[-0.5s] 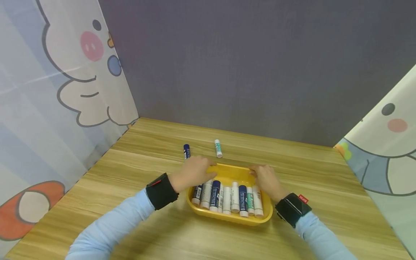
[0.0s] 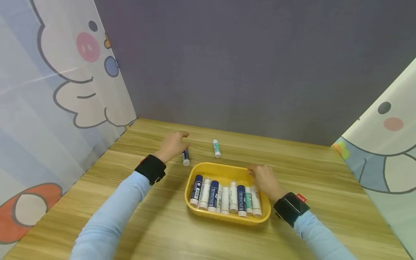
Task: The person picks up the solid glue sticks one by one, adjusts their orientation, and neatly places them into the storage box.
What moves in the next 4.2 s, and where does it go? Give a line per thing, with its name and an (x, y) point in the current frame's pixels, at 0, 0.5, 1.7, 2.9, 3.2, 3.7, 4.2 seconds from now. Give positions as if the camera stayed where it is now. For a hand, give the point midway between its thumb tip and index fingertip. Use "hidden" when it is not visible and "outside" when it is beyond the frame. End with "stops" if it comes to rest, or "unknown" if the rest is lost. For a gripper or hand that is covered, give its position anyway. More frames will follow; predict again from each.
blue glue stick with white base: (186, 155) (186, 155) (186, 151) (184, 155) (185, 156) (188, 156) (195, 157)
left hand: (187, 140) (183, 146) (181, 152) (183, 155) (184, 156) (189, 158) (195, 159)

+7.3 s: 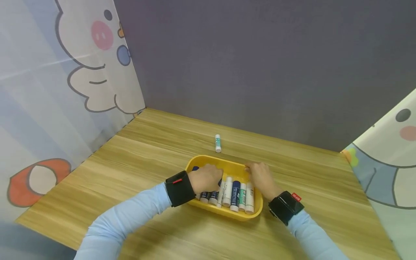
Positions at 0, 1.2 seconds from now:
left hand: (219, 188) (226, 141)

